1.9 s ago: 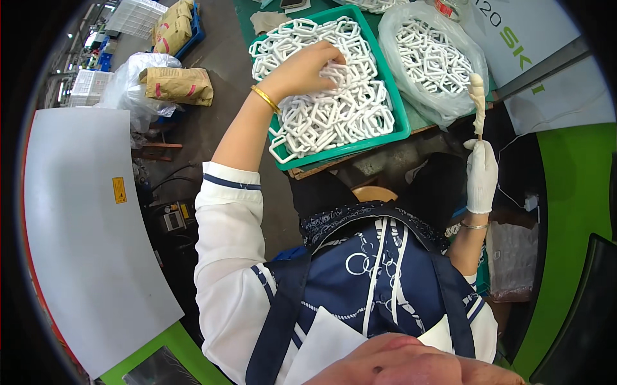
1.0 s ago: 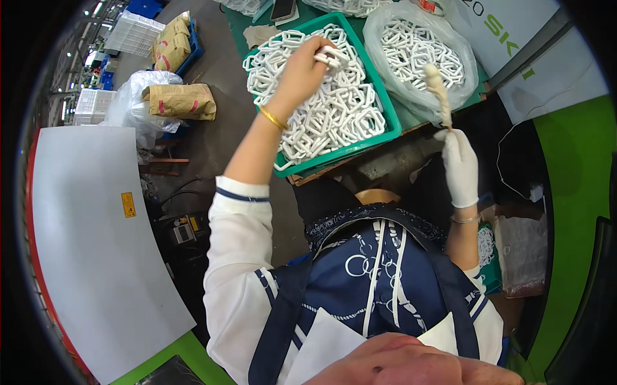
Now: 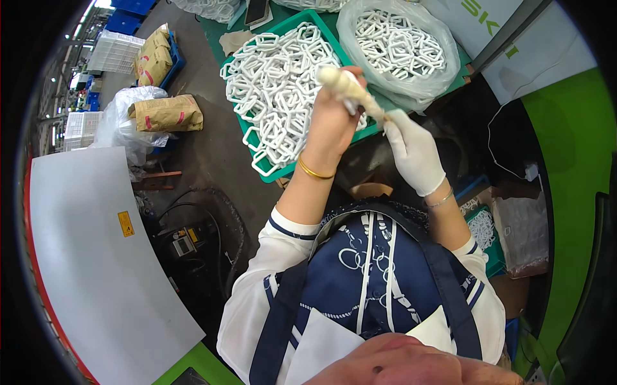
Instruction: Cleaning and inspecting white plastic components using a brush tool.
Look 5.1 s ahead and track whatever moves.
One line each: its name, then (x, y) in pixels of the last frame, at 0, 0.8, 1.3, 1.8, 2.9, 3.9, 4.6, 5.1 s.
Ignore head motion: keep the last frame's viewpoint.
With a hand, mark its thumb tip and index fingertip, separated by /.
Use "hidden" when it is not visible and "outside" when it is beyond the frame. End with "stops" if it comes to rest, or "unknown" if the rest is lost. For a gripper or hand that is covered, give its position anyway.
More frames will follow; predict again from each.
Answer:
cloth-wrapped brush tool: (358, 93) (373, 58) (419, 57) (475, 73) (416, 39) (449, 80) (387, 71) (405, 71)
bunch of white plastic rings: (351, 100) (368, 109) (370, 98) (326, 29) hidden hidden hidden hidden
bunch of white plastic rings: hidden hidden hidden hidden (305, 73) (304, 42) (375, 108) (396, 110)
left hand: (352, 82)/(354, 78) (377, 98)/(387, 88) (370, 97)/(375, 79) (336, 27)/(320, 1) (310, 77)/(308, 65) (302, 50)/(300, 37) (379, 93)/(391, 89) (389, 111)/(394, 88)
right hand: (389, 124)/(388, 117) (393, 107)/(410, 94) (417, 105)/(420, 103) (470, 110)/(458, 114) (436, 54)/(440, 58) (462, 114)/(455, 113) (376, 137)/(390, 101) (397, 133)/(399, 111)

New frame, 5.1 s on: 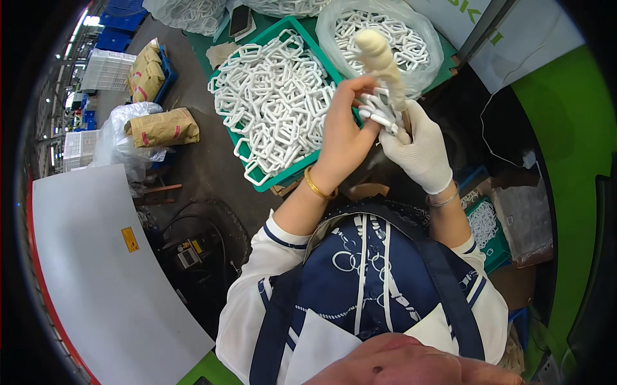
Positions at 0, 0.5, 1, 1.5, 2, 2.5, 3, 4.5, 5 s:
cloth-wrapped brush tool: (387, 69) (395, 62) (426, 52) (416, 59) (460, 72) (435, 77) (373, 32) (417, 52) (402, 50)
bunch of white plastic rings: (380, 110) (361, 107) (372, 108) (376, 103) (322, 48) hidden hidden hidden hidden
left hand: (374, 112)/(376, 88) (367, 88)/(389, 88) (378, 100)/(393, 82) (375, 100)/(385, 80) (320, 42)/(328, 21) (341, 38)/(339, 18) (386, 111)/(383, 97) (295, 90)/(294, 77) (366, 85)/(369, 68)
right hand: (383, 133)/(383, 111) (389, 127)/(391, 109) (400, 112)/(408, 103) (400, 112)/(409, 108) (460, 110)/(449, 114) (451, 107)/(446, 109) (401, 48)/(399, 48) (442, 70)/(443, 81) (421, 67)/(422, 68)

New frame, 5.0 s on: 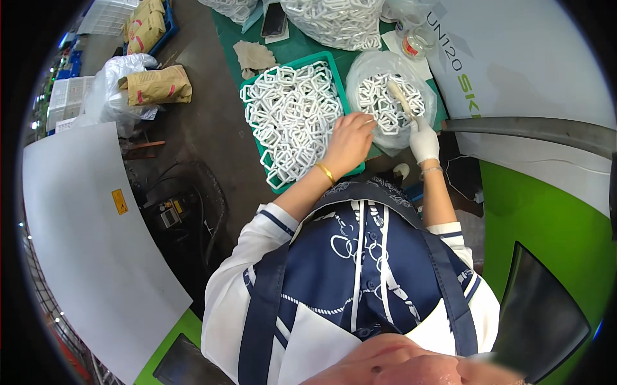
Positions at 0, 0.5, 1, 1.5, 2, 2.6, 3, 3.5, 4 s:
cloth-wrapped brush tool: (403, 101) (413, 120) (414, 110) (395, 112) (423, 112) (410, 109) (410, 110) (410, 108) (402, 110)
white plastic ring: hidden (379, 87) (388, 97) (383, 107) hidden hidden hidden hidden hidden
left hand: (368, 136)/(374, 123) (380, 95)/(379, 94) (388, 104)/(385, 105) (386, 110)/(384, 105) (373, 105)/(366, 92) (300, 85)/(291, 69) (305, 90)/(304, 79) (318, 83)/(314, 75) (311, 84)/(309, 80)
right hand: (413, 121)/(413, 118) (423, 142)/(422, 140) (419, 138)/(416, 136) (412, 135)/(412, 132) (429, 136)/(427, 137) (418, 135)/(416, 135) (419, 137)/(417, 136) (417, 136)/(415, 136) (411, 136)/(408, 135)

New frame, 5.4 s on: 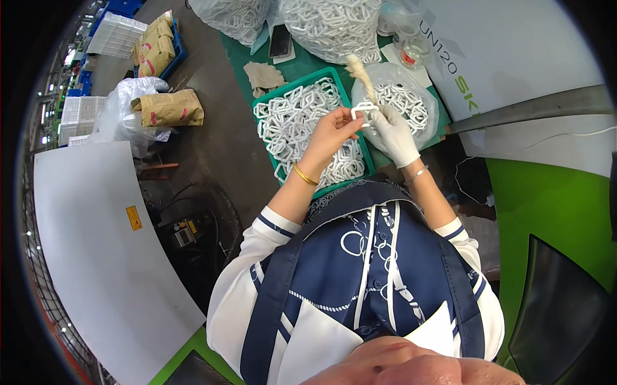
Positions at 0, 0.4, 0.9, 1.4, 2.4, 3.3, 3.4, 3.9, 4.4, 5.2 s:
cloth-wrapped brush tool: (365, 82) (380, 105) (386, 120) (423, 109) (427, 127) (410, 121) (412, 122) (412, 121) (381, 116) (402, 95)
white plastic ring: (364, 115) (374, 113) (378, 117) (378, 108) hidden hidden hidden hidden hidden hidden
bunch of white plastic rings: hidden hidden hidden hidden (327, 124) (343, 122) (342, 123) (344, 136) (361, 114) (392, 119)
left hand: (361, 122)/(362, 118) (364, 116)/(367, 110) (370, 118)/(373, 113) (368, 108)/(371, 103) (329, 131)/(331, 120) (342, 131)/(344, 123) (339, 124)/(339, 118) (339, 148)/(345, 141) (356, 118)/(358, 106) (390, 119)/(392, 104)
right hand: (370, 113)/(367, 112) (395, 132)/(396, 131) (406, 145)/(407, 141) (430, 138)/(432, 137) (433, 153)/(431, 153) (420, 149)/(419, 152) (421, 149)/(420, 153) (421, 148)/(420, 146) (398, 146)/(395, 141) (406, 132)/(409, 121)

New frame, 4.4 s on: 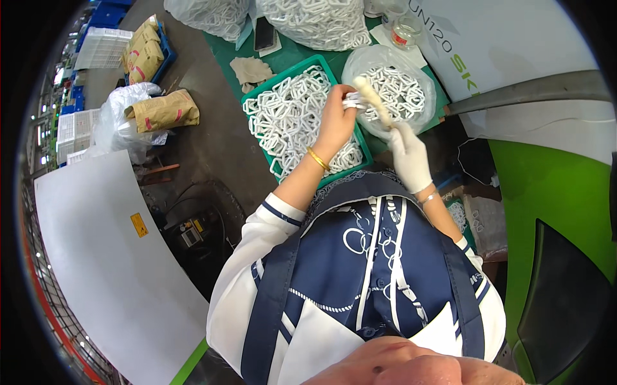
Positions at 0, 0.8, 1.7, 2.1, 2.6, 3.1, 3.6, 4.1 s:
cloth-wrapped brush tool: (375, 101) (396, 78) (392, 74) (427, 76) (369, 116) (421, 91) (456, 90) (445, 101)
bunch of white plastic rings: (355, 100) (387, 104) (376, 111) (385, 100) (385, 94) (382, 99) (375, 76) hidden
left hand: (350, 105)/(350, 92) (384, 103)/(386, 87) (390, 100)/(405, 90) (388, 100)/(396, 87) (377, 97)/(391, 85) (384, 95)/(392, 82) (375, 79)/(368, 60) (311, 113)/(300, 91)
right hand: (395, 131)/(392, 126) (402, 117)/(405, 105) (393, 115)/(403, 103) (415, 112)/(420, 112) (397, 142)/(397, 136) (432, 125)/(431, 123) (458, 124)/(449, 122) (449, 132)/(442, 131)

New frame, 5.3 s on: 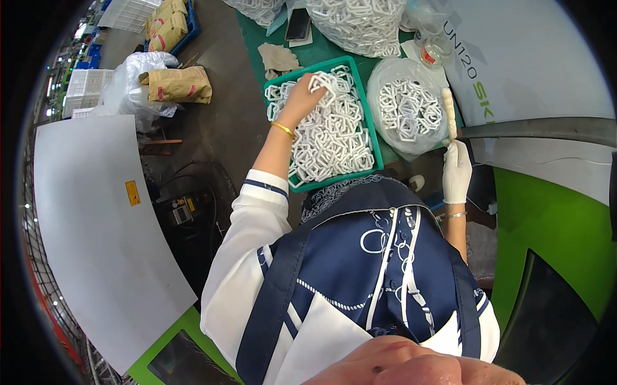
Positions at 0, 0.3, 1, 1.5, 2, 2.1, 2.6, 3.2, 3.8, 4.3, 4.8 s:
cloth-wrapped brush tool: (450, 114) (446, 113) (415, 115) (425, 93) (412, 88) (398, 100) (414, 91) (428, 91) (428, 106) (469, 110) (450, 118)
bunch of white plastic rings: (321, 85) (335, 107) (350, 99) (394, 113) (398, 115) (390, 111) (401, 118) (399, 115) (397, 114) (402, 92) hidden
left hand: (326, 90)/(321, 85) (334, 118)/(338, 108) (347, 107)/(347, 93) (387, 109)/(394, 100) (396, 112)/(402, 102) (395, 105)/(400, 99) (410, 111)/(424, 108) (405, 111)/(415, 109) (399, 110)/(409, 100) (398, 91)/(400, 74) (389, 90)/(379, 64)
right hand: (453, 144)/(447, 142) (449, 143)/(444, 142) (424, 145)/(420, 141) (401, 136)/(413, 120) (410, 133)/(412, 120) (415, 136)/(413, 127) (410, 134)/(417, 123) (412, 131)/(425, 124) (434, 141)/(430, 139) (466, 142)/(456, 145) (438, 132)/(442, 134)

